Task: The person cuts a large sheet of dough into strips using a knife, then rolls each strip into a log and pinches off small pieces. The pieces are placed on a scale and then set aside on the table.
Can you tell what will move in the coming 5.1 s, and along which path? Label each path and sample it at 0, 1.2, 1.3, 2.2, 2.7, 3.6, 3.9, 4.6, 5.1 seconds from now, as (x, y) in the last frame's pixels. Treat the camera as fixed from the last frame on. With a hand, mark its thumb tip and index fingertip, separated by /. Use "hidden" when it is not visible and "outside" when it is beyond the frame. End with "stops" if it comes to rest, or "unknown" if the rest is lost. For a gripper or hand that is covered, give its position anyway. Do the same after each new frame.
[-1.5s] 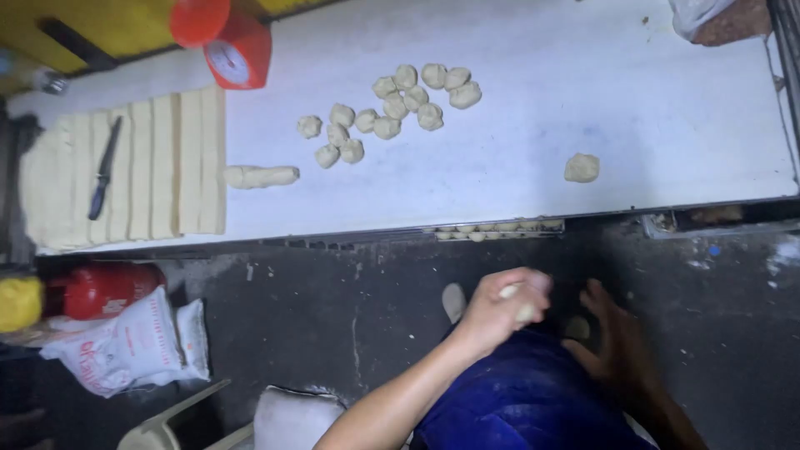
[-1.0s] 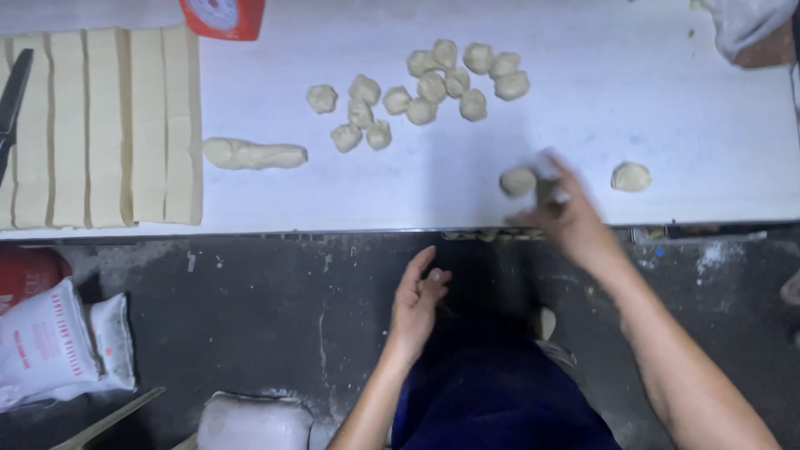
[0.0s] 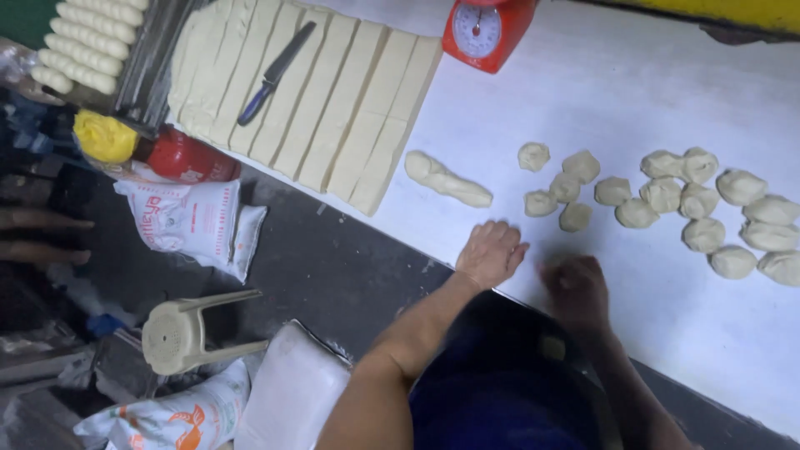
short dough log: (448, 180) (431, 160) (448, 144) (429, 163) (438, 166) (444, 147) (426, 147) (431, 207) (428, 151)
left hand: (526, 247)/(514, 245) (422, 170)/(424, 129) (445, 140)/(443, 113) (431, 181)/(443, 158) (453, 177)/(459, 165) (440, 170)/(436, 140) (426, 160)/(431, 135) (455, 109)/(455, 119) (407, 159)/(411, 131)
right hand: (540, 266)/(549, 279) (424, 187)/(442, 149) (446, 165)/(461, 135) (463, 155)/(474, 152) (470, 150)/(465, 164) (507, 69)/(522, 57) (461, 124)/(465, 134) (422, 189)/(417, 185) (430, 176)/(452, 150)

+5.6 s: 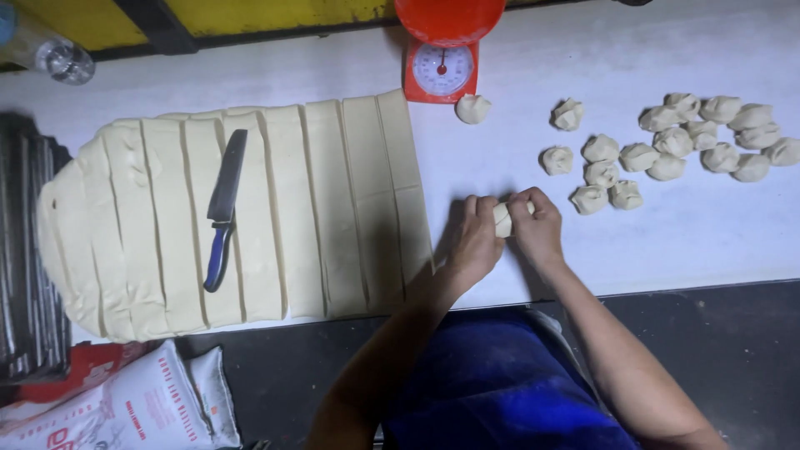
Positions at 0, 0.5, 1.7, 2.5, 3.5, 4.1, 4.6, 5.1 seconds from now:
small dough piece: hidden hidden hidden hidden hidden hidden (495, 185) (453, 217)
small dough piece: hidden hidden hidden hidden hidden (536, 195) (442, 238) (400, 229)
left hand: (498, 241)/(493, 204) (505, 240)/(498, 203) (505, 230)/(512, 176) (481, 242)/(482, 213) (540, 172)/(552, 119) (562, 186)/(549, 191) (440, 224)/(445, 218) (392, 214)/(408, 208)
right hand: (516, 195)/(513, 203) (528, 195)/(514, 193) (519, 193)/(506, 189) (489, 210)/(486, 212) (589, 217)/(640, 158) (599, 131)/(600, 111) (518, 150)/(483, 170) (451, 198)/(443, 192)

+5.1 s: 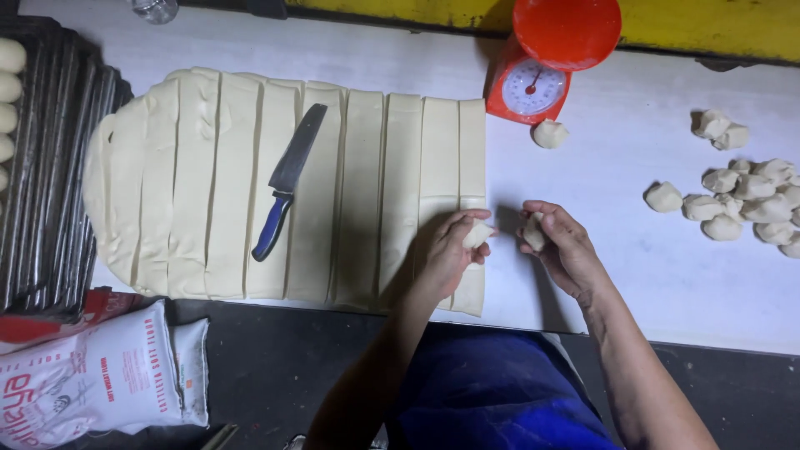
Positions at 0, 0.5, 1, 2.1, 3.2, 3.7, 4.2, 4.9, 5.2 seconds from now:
small dough piece: (549, 134) (549, 134) (549, 134) (549, 134) (549, 134) (549, 134) (549, 134) (623, 147) (627, 143)
small dough piece: (535, 233) (563, 243) (543, 263) (569, 231) (575, 25) (595, 14) (617, 3) hidden hidden
small dough piece: (475, 234) (510, 237) (521, 249) (484, 254) (436, 294) (457, 302) (454, 297) (450, 289) hidden
left hand: (471, 218)/(486, 214) (507, 220)/(526, 230) (526, 226)/(524, 254) (496, 245)/(501, 249) (429, 282)/(442, 281) (453, 290)/(460, 288) (472, 277)/(476, 280) (440, 273)/(453, 276) (331, 241)/(328, 240)
right hand: (542, 213)/(525, 206) (532, 238)/(537, 219) (517, 263)/(525, 237) (552, 222)/(548, 211) (583, 21)/outside (562, 32)/outside outside (604, 151)/(636, 118) (439, 248)/(430, 239)

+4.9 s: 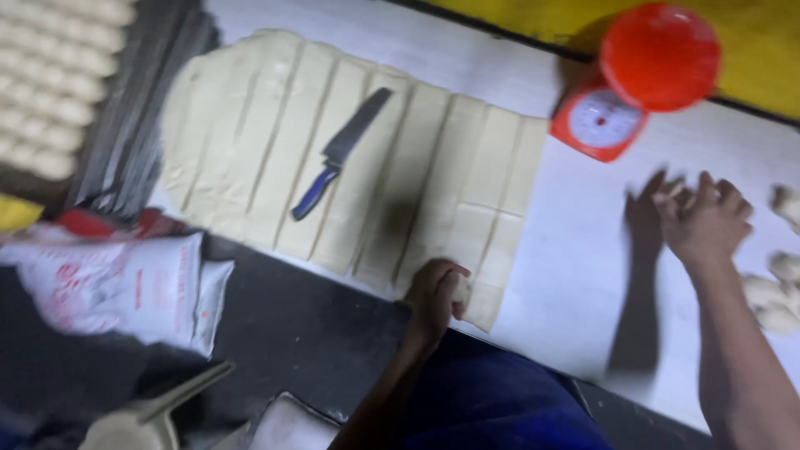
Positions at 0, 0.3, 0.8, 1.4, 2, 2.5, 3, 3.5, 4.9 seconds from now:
blue-handled knife: (340, 154) (340, 154) (342, 158) (593, 288) (592, 315) (508, 192) (516, 166) (453, 357) (402, 376)
small dough piece: (681, 200) (686, 198) (694, 194) (702, 191) stops
left hand: (455, 273)/(467, 279) (360, 214)/(357, 212) (352, 214)/(342, 229) (460, 273)/(469, 259) (434, 304)/(439, 296) (420, 297)/(426, 284) (427, 291)/(425, 275) (430, 306)/(440, 281) (395, 292)/(399, 275)
right hand: (659, 198)/(705, 174) (460, 249)/(454, 238) (391, 222)/(393, 198) (566, 300)/(571, 310) (578, 326)/(572, 331) (498, 199)/(519, 157) (510, 168)/(526, 127) (433, 379)/(458, 325) (386, 385)/(408, 330)

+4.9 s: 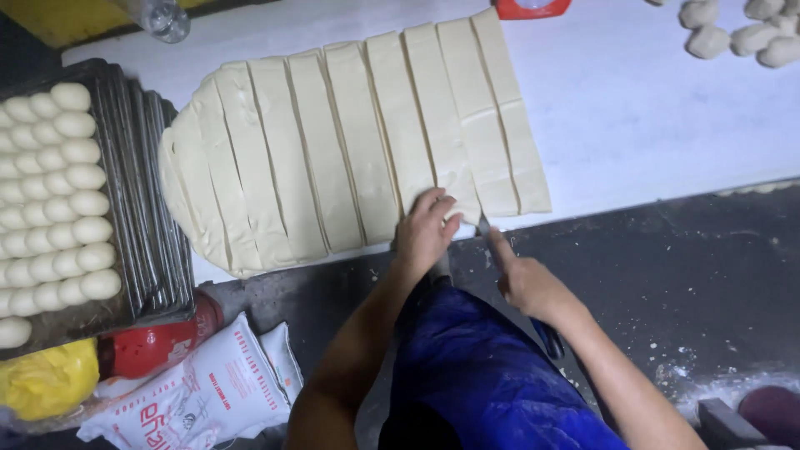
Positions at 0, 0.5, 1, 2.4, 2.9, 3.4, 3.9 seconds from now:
blue-handled knife: (512, 281) (450, 177) (416, 84) (388, 142) stops
left hand: (459, 219)/(454, 201) (420, 232)/(422, 210) (409, 223)/(410, 203) (313, 124)/(296, 93) outside outside outside
right hand: (506, 291)/(494, 237) (438, 196)/(441, 137) (397, 87)/(391, 45) (385, 156)/(381, 132) (596, 152)/(582, 173) unknown

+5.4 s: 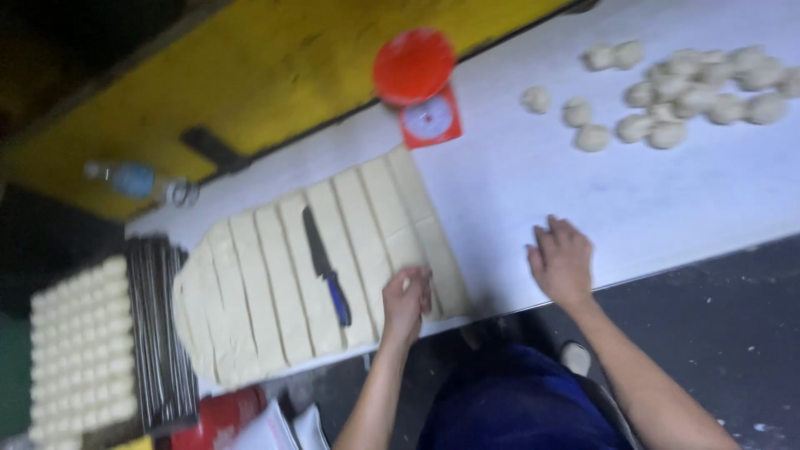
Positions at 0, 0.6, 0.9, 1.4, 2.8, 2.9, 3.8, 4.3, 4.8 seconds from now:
long dough strip: (429, 229) (433, 228) (442, 230) (437, 245) (539, 244) (542, 247) (548, 239) (509, 268) (492, 261)
left hand: (425, 271)/(427, 273) (375, 250)/(378, 247) (354, 227)/(364, 236) (430, 170)/(422, 164) (476, 244)/(468, 223) (475, 222)/(469, 204) (545, 231)/(529, 226) (531, 269)/(515, 242) (510, 260)/(503, 236)
right hand: (529, 246)/(535, 229) (384, 168)/(376, 152) (408, 182)/(412, 171) (451, 245)/(463, 216) (491, 268)/(483, 241) (491, 246)/(487, 226) (596, 259)/(593, 215) (536, 293)/(531, 235) (519, 267)/(514, 243)

